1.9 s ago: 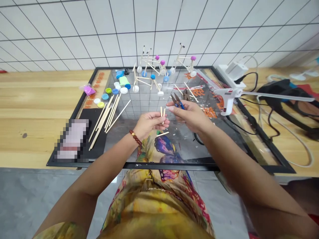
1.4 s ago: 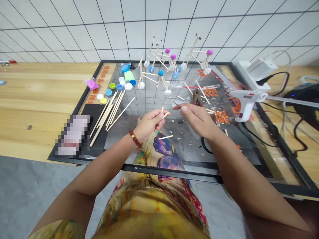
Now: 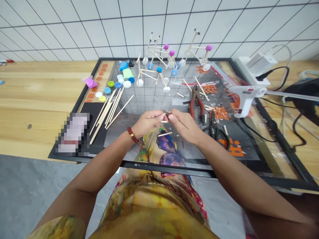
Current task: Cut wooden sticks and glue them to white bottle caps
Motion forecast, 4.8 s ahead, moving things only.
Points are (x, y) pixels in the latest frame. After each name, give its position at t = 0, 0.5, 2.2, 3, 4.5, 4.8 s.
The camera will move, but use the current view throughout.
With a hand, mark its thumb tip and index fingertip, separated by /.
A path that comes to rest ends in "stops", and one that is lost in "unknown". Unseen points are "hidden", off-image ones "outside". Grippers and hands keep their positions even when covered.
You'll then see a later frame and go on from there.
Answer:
bunch of short wooden sticks: (163, 117) (165, 117) (164, 114) (164, 114) (160, 108) (157, 108)
small blue-handled snips: (167, 114) (169, 117) (172, 108) (169, 113) (172, 114) (172, 106)
left hand: (170, 115)/(166, 123) (171, 116)/(167, 124) (166, 109)/(165, 116) (168, 112)/(165, 120) (164, 108)/(163, 108) (162, 105)/(161, 107)
right hand: (168, 115)/(171, 123) (168, 115)/(170, 125) (171, 111)/(172, 119) (169, 112)/(171, 125) (163, 115)/(167, 115) (166, 111)/(169, 111)

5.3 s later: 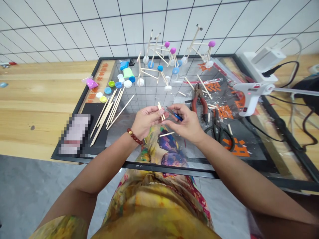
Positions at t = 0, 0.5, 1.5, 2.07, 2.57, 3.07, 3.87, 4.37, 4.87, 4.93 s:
bunch of short wooden sticks: (161, 111) (160, 111) (164, 118) (159, 112) (156, 110) (155, 109) (160, 115) (160, 120) stops
small blue-handled snips: (175, 115) (176, 113) (177, 112) (186, 120) (200, 90) stops
red-handled pliers: (199, 99) (199, 99) (199, 99) (199, 99) (197, 96) (194, 100) (186, 112) (186, 117) (188, 119) (188, 120)
left hand: (170, 110)/(164, 111) (167, 109)/(162, 111) (175, 120)/(167, 118) (166, 110)/(164, 111) (162, 107)/(160, 108) (161, 106)/(158, 108) (168, 116)/(166, 115) (168, 119)/(168, 120) (165, 121)/(168, 121) (165, 121)/(168, 121)
right hand: (162, 121)/(168, 110) (162, 121)/(167, 107) (166, 115)/(167, 113) (183, 124)/(182, 122) (191, 105)/(202, 107) unknown

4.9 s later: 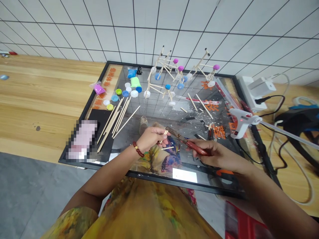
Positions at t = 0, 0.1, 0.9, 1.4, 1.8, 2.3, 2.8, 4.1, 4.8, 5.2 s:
bunch of short wooden sticks: (164, 135) (164, 136) (164, 127) (165, 127) (166, 129) (164, 130) (164, 131) (170, 129) (166, 127) (165, 125)
red-handled pliers: (189, 143) (190, 144) (187, 140) (187, 150) (188, 145) (186, 145) (187, 144) (200, 145) (191, 142) (188, 133)
left hand: (168, 136)/(170, 136) (168, 136)/(170, 136) (171, 127)/(170, 134) (171, 125)/(166, 133) (172, 127)/(169, 135) (170, 127)/(170, 136) (170, 129)/(170, 137) (175, 128)/(173, 134) (168, 123)/(172, 124) (169, 122)/(170, 121)
right hand: (195, 160)/(194, 157) (194, 159)/(194, 153) (191, 152)/(188, 145) (196, 168)/(186, 147) (195, 166)/(185, 141) (191, 163)/(184, 143) (187, 156)/(190, 153) (193, 158)/(189, 149) (185, 149)/(192, 138) (206, 140)/(212, 141)

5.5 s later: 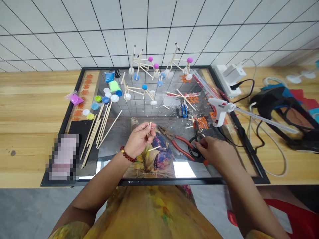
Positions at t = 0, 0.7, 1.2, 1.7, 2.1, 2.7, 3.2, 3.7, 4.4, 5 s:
bunch of short wooden sticks: (149, 129) (152, 128) (155, 131) (156, 133) (157, 135) (158, 137) (159, 137) (159, 138) (159, 138) (158, 135)
black scissors: (197, 143) (200, 139) (173, 144) (172, 148) (173, 150) stops
left hand: (155, 126)/(155, 127) (157, 127)/(158, 129) (160, 132)/(160, 135) (162, 134)/(161, 140) (163, 135)/(162, 145) (164, 137)/(163, 147) (166, 137)/(163, 146) (165, 139)/(164, 147) (164, 138)/(163, 144) (163, 134)/(162, 143)
right hand: (197, 142)/(203, 147) (201, 141)/(206, 139) (172, 154)/(176, 137) (171, 152)/(172, 146) (172, 150)/(174, 149) (174, 150)/(176, 150) (175, 150)/(177, 149) (175, 149)/(177, 150) (178, 147)/(178, 147) (175, 147)/(176, 148)

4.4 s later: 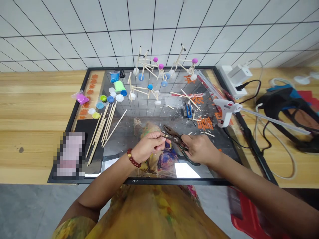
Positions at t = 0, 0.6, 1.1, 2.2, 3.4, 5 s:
bunch of short wooden sticks: (164, 137) (164, 134) (164, 134) (164, 134) (163, 131) (157, 131)
black scissors: (182, 146) (182, 148) (182, 149) (182, 147) (181, 139) (208, 143)
left hand: (170, 137)/(169, 143) (169, 133)/(167, 142) (169, 133)/(167, 144) (167, 134)/(167, 142) (170, 132)/(170, 136) (163, 127)/(159, 128)
right hand: (182, 147)/(182, 147) (179, 147)/(180, 148) (177, 148)/(180, 150) (180, 146)/(180, 146) (179, 138)/(183, 137) (178, 140)/(179, 140)

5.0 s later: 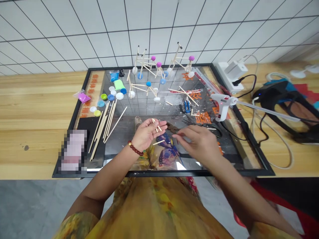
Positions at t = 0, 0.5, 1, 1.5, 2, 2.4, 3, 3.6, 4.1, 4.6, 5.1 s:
bunch of short wooden sticks: (156, 125) (151, 121) (151, 122) (154, 125) (160, 133) (157, 128) (159, 130) (160, 128) (157, 126) (159, 128) (160, 128)
single short wooden stick: (159, 142) (159, 142) (153, 123) (155, 124) (162, 132) (158, 128) (159, 130) (162, 128) (159, 126) (160, 128) (160, 130)
left hand: (161, 121)/(158, 123) (153, 117)/(153, 118) (157, 119)/(157, 119) (161, 121)/(160, 122) (171, 130)/(166, 134) (163, 124)/(163, 127) (169, 128)/(165, 130) (168, 128)/(166, 131) (164, 123)/(163, 127) (166, 125)/(165, 126) (168, 128)/(167, 129)
right hand: (177, 133)/(178, 134) (164, 137)/(163, 140) (158, 126)/(157, 124) (158, 128)/(160, 122) (162, 124)/(160, 124) (163, 129)/(164, 117) (160, 133)/(157, 121) (168, 120)/(166, 123) (168, 124)/(169, 128) (164, 129)/(157, 120) (160, 135)/(158, 119)

